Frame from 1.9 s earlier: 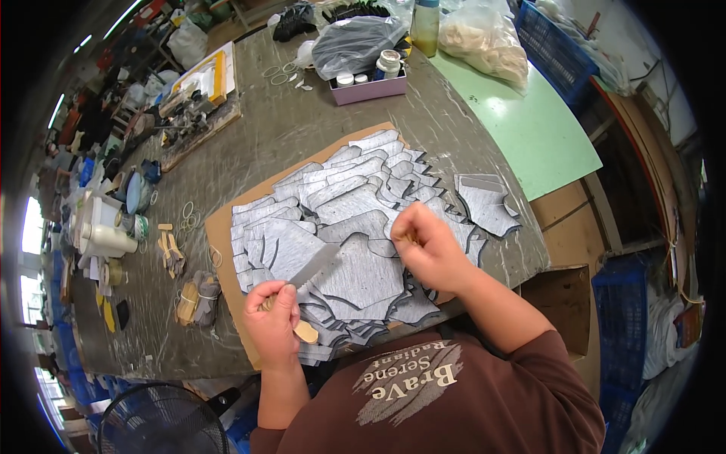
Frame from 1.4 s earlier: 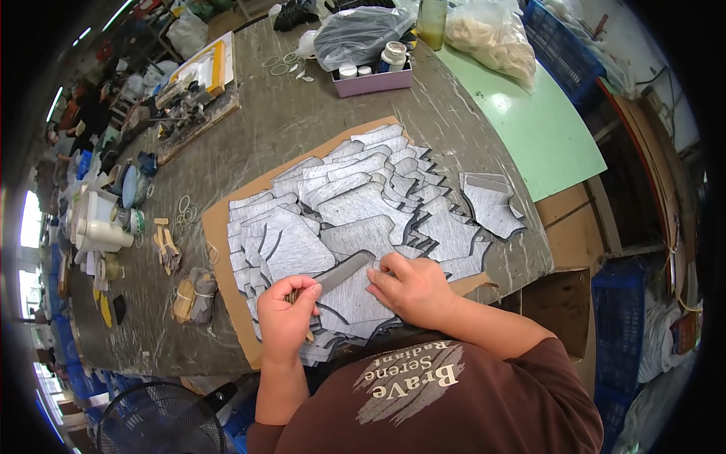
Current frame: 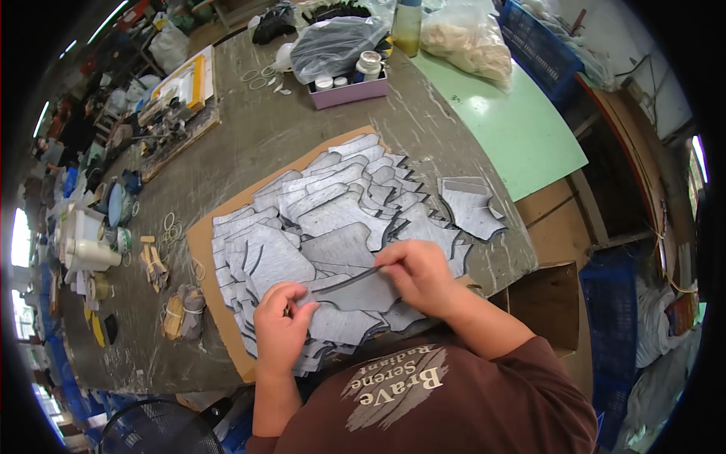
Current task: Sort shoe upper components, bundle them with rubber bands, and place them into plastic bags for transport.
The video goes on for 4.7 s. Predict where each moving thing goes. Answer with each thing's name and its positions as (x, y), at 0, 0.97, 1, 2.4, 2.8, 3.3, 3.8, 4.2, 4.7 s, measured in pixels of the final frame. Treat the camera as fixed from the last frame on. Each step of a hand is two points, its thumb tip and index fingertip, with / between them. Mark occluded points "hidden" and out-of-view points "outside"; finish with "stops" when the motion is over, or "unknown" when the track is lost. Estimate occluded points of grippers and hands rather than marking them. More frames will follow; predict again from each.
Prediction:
grey fabric shoe upper panel: (361, 293) (471, 211) (471, 211) (471, 211) (471, 211) (471, 211) hidden hidden hidden
grey fabric shoe upper panel: hidden (334, 292) (334, 292) (334, 292) (334, 292) (336, 320) (483, 210) (475, 213) (475, 213)
grey fabric shoe upper panel: (279, 261) (279, 261) (279, 261) (279, 261) (279, 261) (279, 261) (284, 264) (300, 283) (327, 305)
bunch of tan-backed adhesive strips: (290, 309) (320, 326) (319, 327) (287, 342) (284, 340) (280, 337) hidden hidden hidden
dark grey reinforcement strip: (345, 281) (464, 187) (464, 187) (464, 187) (464, 187) (464, 187) hidden hidden hidden
dark grey reinforcement strip: hidden hidden hidden (321, 290) (319, 289) (328, 305) (470, 187) stops
left hand: (311, 306)/(301, 294) (367, 374)/(301, 277) (366, 376)/(300, 278) (292, 297)/(291, 296) (292, 296)/(288, 296) (292, 314)/(284, 304) (289, 301)/(268, 270) (282, 295)/(263, 275) (312, 328)/(288, 316)
right hand: (386, 265)/(390, 259) (333, 330)/(335, 325) (332, 330)/(335, 326) (367, 315)/(354, 305) (363, 312)/(357, 306) (360, 299)/(358, 279) (490, 190)/(489, 181) (366, 309)/(358, 286) (371, 306)/(363, 275)

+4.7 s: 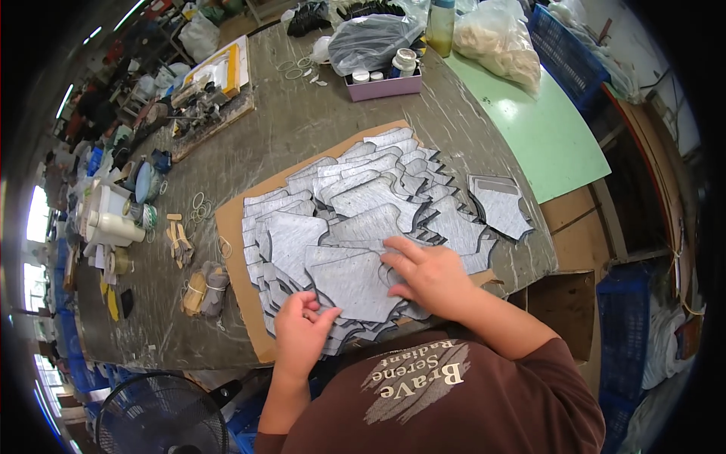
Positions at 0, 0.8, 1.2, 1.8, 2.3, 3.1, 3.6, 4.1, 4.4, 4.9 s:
grey fabric shoe upper panel: (354, 286) (359, 289) (359, 289) (359, 289) (359, 289) (359, 289) (359, 289) (359, 289) (359, 289) (372, 290)
bunch of tan-backed adhesive strips: hidden (350, 317) (359, 304) (356, 302) (318, 303) (305, 285) (305, 285) (305, 284) (310, 286) (306, 295)
dark grey reinforcement strip: hidden hidden hidden hidden (375, 313) (353, 269) (352, 269) (350, 270) (349, 269) (359, 274)
left hand: (334, 312)/(312, 298) (382, 345)/(348, 284) (399, 327)/(347, 265) (398, 328)/(344, 264) (338, 293)/(341, 286) (325, 281)/(323, 281) (325, 280)/(322, 279) (325, 280)/(322, 279) (325, 281)/(319, 280) (329, 289)/(322, 277)
right hand: (395, 292)/(390, 260) (375, 310)/(370, 300) (371, 309)/(370, 305) (365, 306)/(367, 305) (372, 300)/(376, 303) (385, 294)/(377, 284) (391, 294)/(378, 283) (390, 294)/(382, 284) (389, 291)/(391, 289) (382, 276)/(389, 262)

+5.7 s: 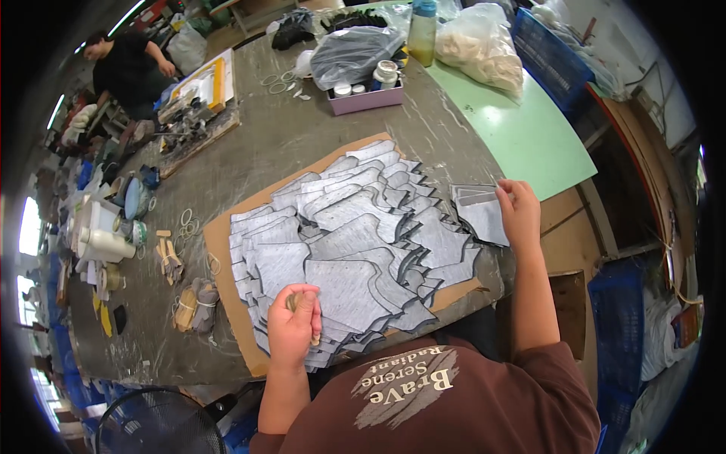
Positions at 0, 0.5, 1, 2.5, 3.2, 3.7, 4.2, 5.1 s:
grey fabric shoe upper panel: (346, 293) (346, 293) (346, 293) (346, 293) (360, 311) (482, 228) (488, 221) (488, 221)
grey fabric shoe upper panel: (280, 266) (280, 266) (280, 266) (280, 266) (280, 266) (280, 266) (287, 268) (335, 290)
bunch of tan-backed adhesive strips: (299, 311) (341, 312) hidden (297, 299) (297, 313) (289, 313) (302, 316) (334, 322)
dark grey reinforcement strip: hidden hidden (367, 335) (347, 286) (351, 294) (475, 203) (480, 200) (480, 200)
left hand: (311, 295)/(315, 291) (384, 342)/(336, 273) (343, 312)/(335, 300) (318, 293)/(317, 292) (322, 306)/(318, 299) (302, 299)/(300, 296) (272, 282)/(258, 278) (363, 344)/(319, 277)
right hand: (496, 195)/(499, 189) (349, 314)/(350, 312) (355, 308)/(358, 317) (385, 307)/(378, 299) (369, 297)/(372, 280) (493, 205)/(494, 205) (387, 297)/(380, 281) (348, 324)/(346, 320)

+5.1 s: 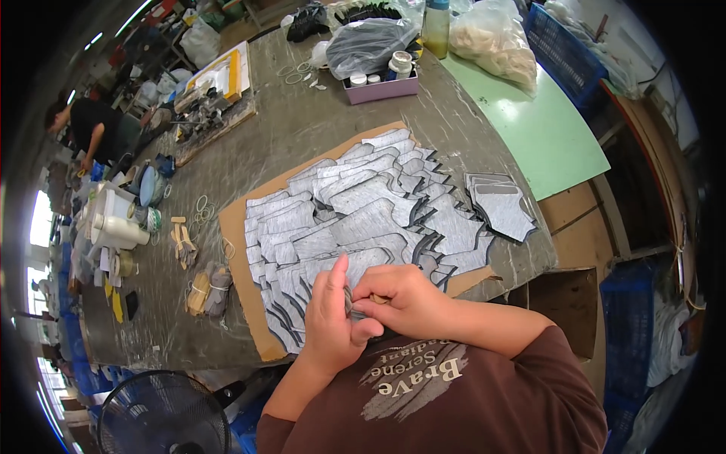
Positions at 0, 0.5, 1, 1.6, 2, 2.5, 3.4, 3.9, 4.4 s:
grey fabric shoe upper panel: (357, 268) (357, 268) (357, 268) (357, 268) (357, 268) (357, 268) (367, 289) (503, 213) (501, 212)
bunch of tan-backed adhesive strips: (348, 302) (336, 300) (304, 298) (293, 288) (287, 283) (303, 270) (307, 286) (314, 309) (365, 298)
dark grey reinforcement strip: hidden (353, 298) (411, 273) (391, 304) (341, 271) (353, 263) (356, 274) (493, 192) (491, 191)
left hand: (377, 324)/(335, 257) (350, 302)/(347, 269) (339, 295)/(329, 291) (368, 294)/(359, 286) (308, 274)/(303, 274) (323, 268)/(321, 268) (333, 281)/(324, 276) (313, 276)/(323, 275) (407, 335)/(359, 250)
right hand: (362, 305)/(360, 301) (363, 297)/(366, 303) (404, 250)/(406, 261) (381, 279)/(375, 291) (403, 276)/(408, 272) (385, 295)/(379, 279) (382, 273)/(379, 258) (509, 191)/(507, 187) (365, 302)/(363, 298)

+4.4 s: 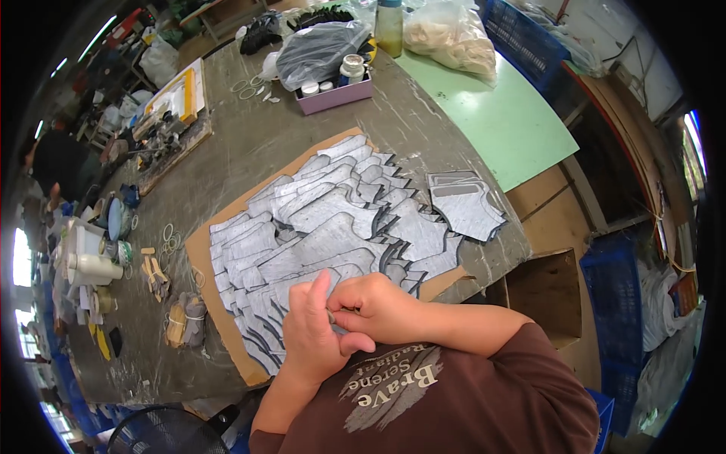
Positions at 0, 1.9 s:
bunch of tan-backed adhesive strips: (332, 318) (261, 295)
left hand: (380, 349)/(320, 269) (282, 289)/(280, 290)
right hand: (335, 320)/(333, 316) (357, 307)/(337, 295)

